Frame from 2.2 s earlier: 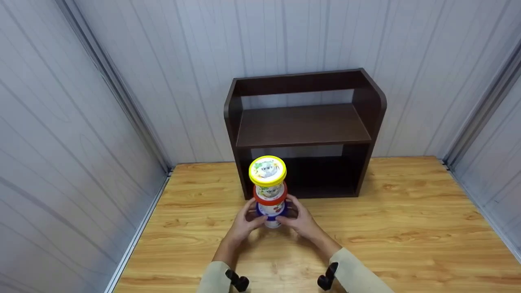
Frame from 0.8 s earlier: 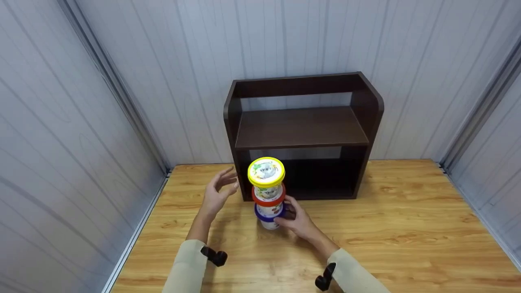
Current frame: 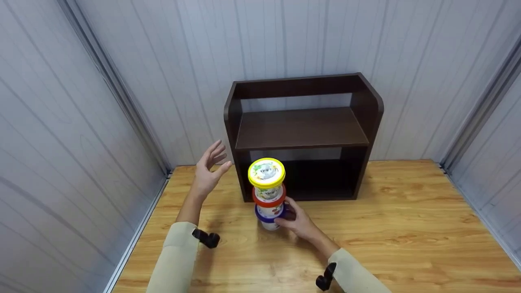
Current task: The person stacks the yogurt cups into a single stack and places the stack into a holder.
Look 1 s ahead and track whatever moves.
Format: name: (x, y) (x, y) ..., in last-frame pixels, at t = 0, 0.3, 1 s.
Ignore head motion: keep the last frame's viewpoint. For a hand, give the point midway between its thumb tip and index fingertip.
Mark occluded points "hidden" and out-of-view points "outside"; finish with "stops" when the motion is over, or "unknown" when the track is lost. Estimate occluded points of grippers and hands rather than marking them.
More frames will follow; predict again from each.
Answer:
left hand: (223, 151) (225, 142) (227, 120)

